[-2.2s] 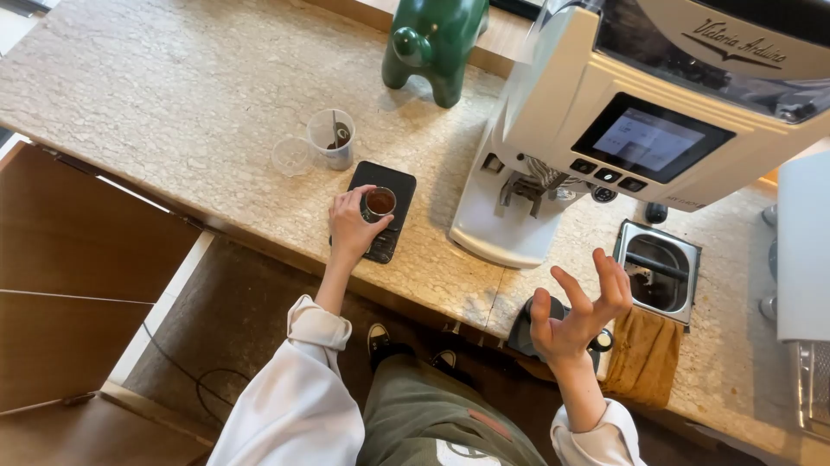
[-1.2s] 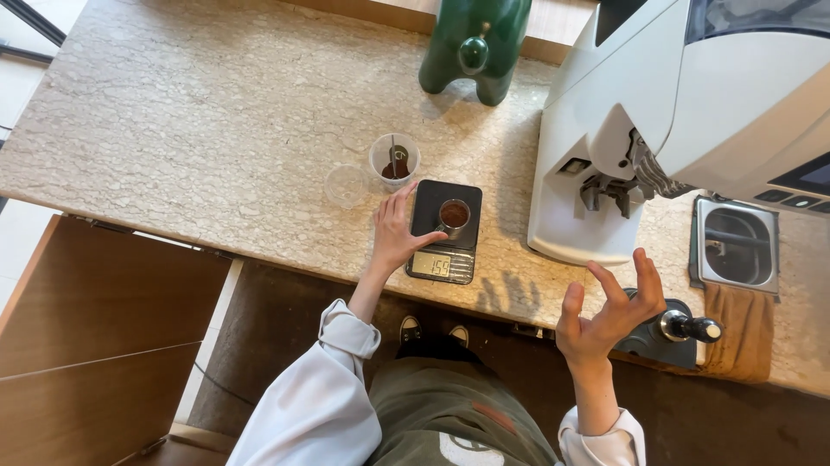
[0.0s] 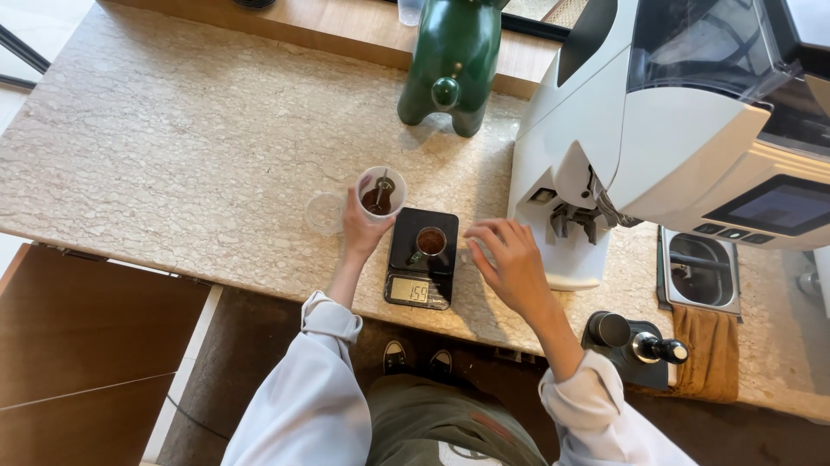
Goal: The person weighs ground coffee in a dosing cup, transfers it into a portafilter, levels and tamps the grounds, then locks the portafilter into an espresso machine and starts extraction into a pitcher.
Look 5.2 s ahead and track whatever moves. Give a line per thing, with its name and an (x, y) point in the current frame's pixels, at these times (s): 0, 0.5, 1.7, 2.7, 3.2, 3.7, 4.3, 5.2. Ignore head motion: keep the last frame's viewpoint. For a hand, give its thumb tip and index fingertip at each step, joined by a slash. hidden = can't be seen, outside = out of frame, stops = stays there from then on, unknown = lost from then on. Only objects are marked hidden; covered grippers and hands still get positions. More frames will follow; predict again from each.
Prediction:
clear plastic cup of coffee grounds: (380, 194) (404, 229) (396, 228) (395, 233) (398, 242) (406, 253) (386, 242) (405, 248)
small metal spoon: (381, 188) hidden (424, 217) (434, 221) (420, 228) (428, 231) (435, 234) (411, 248)
left hand: (400, 214)/(366, 176) (418, 247)/(402, 201) (393, 257)/(383, 202) (392, 261)/(386, 207) (398, 267)/(392, 213) (411, 276)/(413, 221) (388, 273)/(383, 214) (409, 277)/(406, 218)
right hand: (470, 242)/(467, 236) (409, 222)/(417, 222) (446, 212)/(450, 216) (462, 221)/(467, 224) (450, 223)/(459, 227) (410, 245)/(419, 247) (459, 226)/(462, 229) (429, 243)/(437, 247)

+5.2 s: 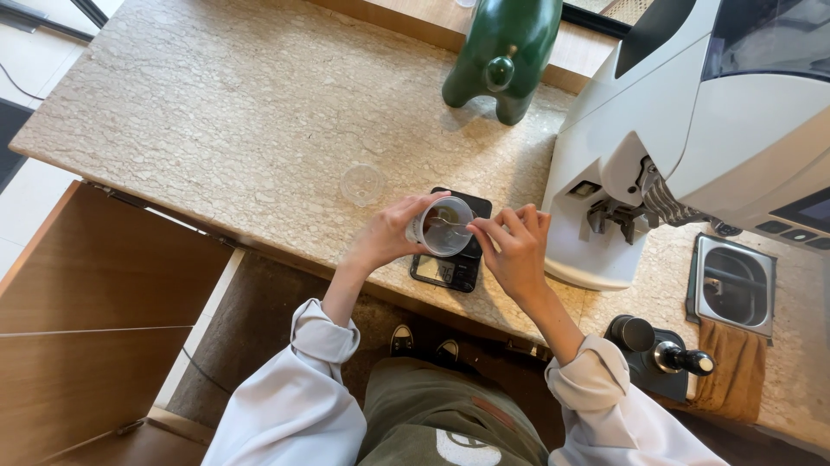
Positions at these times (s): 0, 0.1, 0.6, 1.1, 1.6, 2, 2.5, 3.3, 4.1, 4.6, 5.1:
clear plastic cup of coffee grounds: (444, 225) (446, 228) (448, 235) (428, 223) (424, 214) (422, 214) (430, 220) (434, 230) (414, 216) (411, 213) (421, 208)
small metal spoon: (453, 224) (451, 227) (445, 232) (475, 213) (486, 209) (481, 207) (449, 215) (439, 229) (476, 225) (493, 209) (449, 203)
left hand: (443, 254)/(448, 196) (445, 256)/(453, 199) (442, 258)/(456, 205) (423, 256)/(430, 196) (417, 248)/(421, 187) (418, 248)/(420, 187) (427, 249)/(431, 193) (431, 256)/(440, 201) (411, 249)/(409, 193) (410, 245)/(407, 188) (416, 241)/(414, 186)
right hand: (470, 221)/(477, 226) (467, 222)/(473, 228) (458, 227)/(465, 232) (501, 211)/(503, 218) (509, 216)/(511, 220) (508, 209)/(512, 212) (472, 214)/(479, 220) (460, 221)/(462, 229) (497, 229)/(501, 237) (514, 212)/(518, 220) (471, 197)/(481, 204)

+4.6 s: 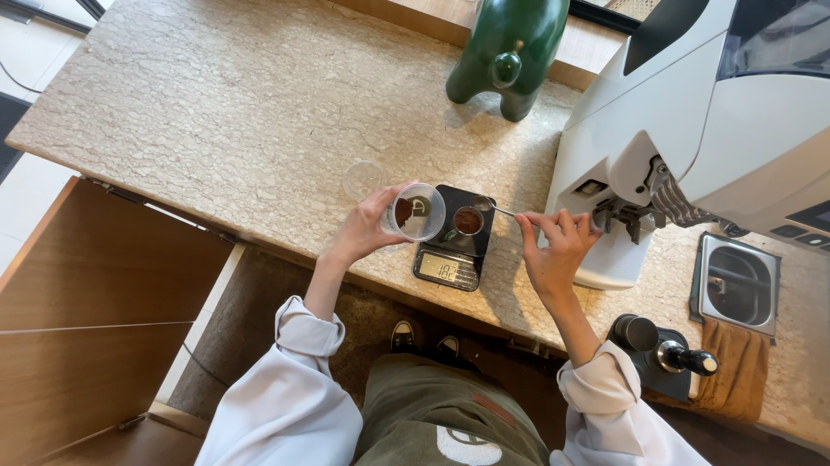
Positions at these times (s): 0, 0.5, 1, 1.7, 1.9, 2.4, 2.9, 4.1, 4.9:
small glass dosing cup: (468, 221) (468, 221) (468, 221) (468, 221) (468, 221) hidden hidden (490, 243) (712, 408)
clear plastic cup of coffee grounds: (415, 212) (425, 208) (405, 211) (406, 213) (407, 213) (418, 214) (407, 189) (396, 182) (396, 182)
small metal spoon: (498, 208) (454, 203) (486, 223) (493, 219) (495, 219) (434, 211) (421, 192) (414, 168) (414, 168)
left hand: (414, 245)/(411, 186) (420, 240)/(418, 184) (402, 242)/(398, 189) (404, 246)/(399, 191) (404, 246)/(400, 191) (418, 248)/(413, 190) (422, 220)/(405, 167) (464, 244)/(473, 216) (689, 431)/(725, 390)
right hand: (520, 212)/(524, 220) (477, 197)/(486, 204) (500, 218)/(506, 224) (514, 216)/(519, 223) (516, 217)/(521, 225) (455, 208)/(460, 215) (433, 190)/(432, 179) (474, 260)/(490, 224) (703, 432)/(736, 410)

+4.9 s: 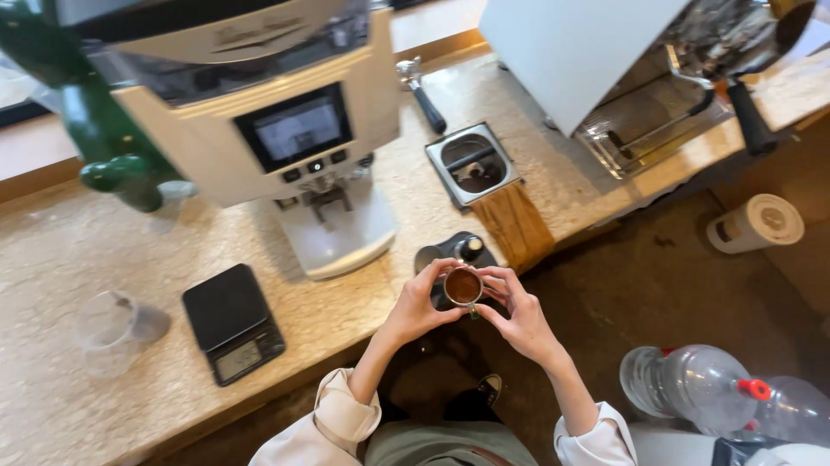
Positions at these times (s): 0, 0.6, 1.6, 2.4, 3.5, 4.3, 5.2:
small glass dosing cup: (463, 286) (547, 241) (528, 205) (603, 173) hidden hidden (537, 209)
spouted portafilter with black handle: (750, 116) (750, 116) (750, 116) (750, 116) (728, 110) (724, 144) (726, 178)
left hand: (469, 313)/(462, 264) (559, 256)/(542, 221) (544, 212)/(521, 189) (620, 174)/(581, 152) outside (716, 0)/outside (555, 218)/(521, 191)
right hand: (474, 307)/(478, 272) (619, 274)/(613, 258) (603, 205)/(594, 201) (825, 195)/outside (708, 108)/(727, 117) (708, 160)/(730, 164) (729, 199)/(749, 197)

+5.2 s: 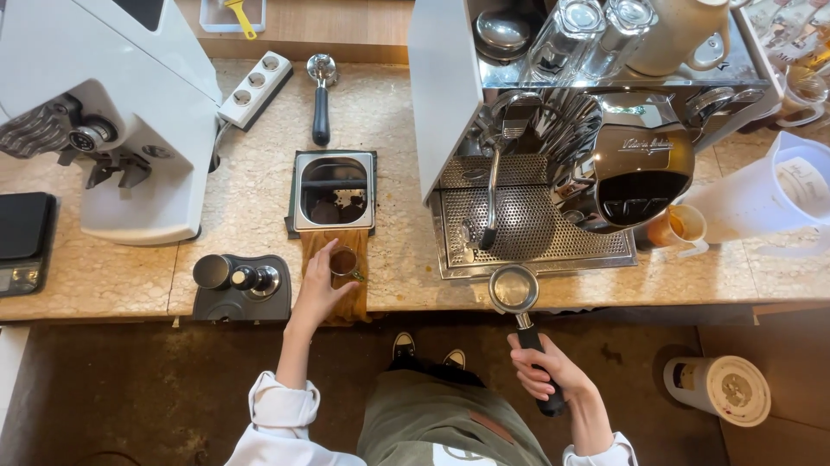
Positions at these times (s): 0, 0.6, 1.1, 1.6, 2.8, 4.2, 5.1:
small glass dosing cup: (344, 265) (407, 237) (413, 233) stops
spouted portafilter with black handle: (525, 329) (528, 344) (532, 351) (491, 348) (370, 352) (371, 348) (404, 348)
brown cloth: (337, 274) (337, 274) (337, 274) (337, 274) (324, 306) (320, 293) (308, 298)
left hand: (357, 283)/(336, 239) (416, 249)/(404, 218) (330, 295)/(326, 303) (347, 353)/(340, 347) (336, 353)/(336, 361) (330, 330)/(329, 305) (309, 368)/(315, 336)
right hand: (508, 354)/(534, 362) (513, 372)/(539, 377) (521, 381)/(547, 382) (487, 378)/(508, 376) (375, 375)/(377, 372) (366, 376)/(378, 374) (399, 373)/(410, 374)

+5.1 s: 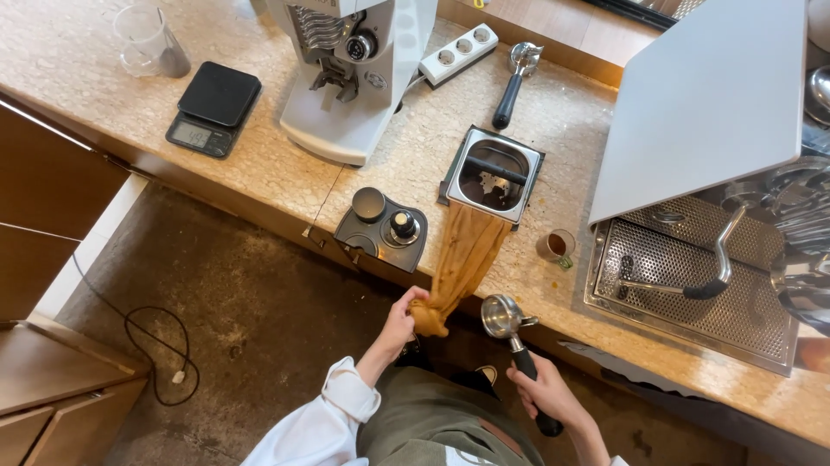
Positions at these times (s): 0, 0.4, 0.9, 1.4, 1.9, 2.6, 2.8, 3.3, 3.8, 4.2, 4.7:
small glass dosing cup: (556, 246) (556, 246) (560, 245) (491, 265) (445, 265) (469, 242) stops
spouted portafilter with black handle: (517, 349) (558, 362) (574, 349) (536, 283) (492, 281) (481, 283) (485, 284) (482, 279) stops
brown cloth: (458, 265) (484, 234) stops
left hand: (412, 326)/(430, 301) (484, 281)/(490, 263) (557, 265)/(563, 230) (500, 285)/(508, 246) (459, 284)/(451, 228) (483, 260)/(467, 228) (487, 261)/(471, 230) (469, 271)/(475, 223) (466, 271)/(486, 236) (468, 255)/(474, 218) (478, 269)/(474, 228)
right hand: (506, 370)/(518, 376) (542, 376)/(552, 391) (568, 370)/(572, 376) (536, 308)/(550, 305) (490, 299)/(502, 315) (464, 296)/(477, 307) (469, 291)/(477, 302) stops

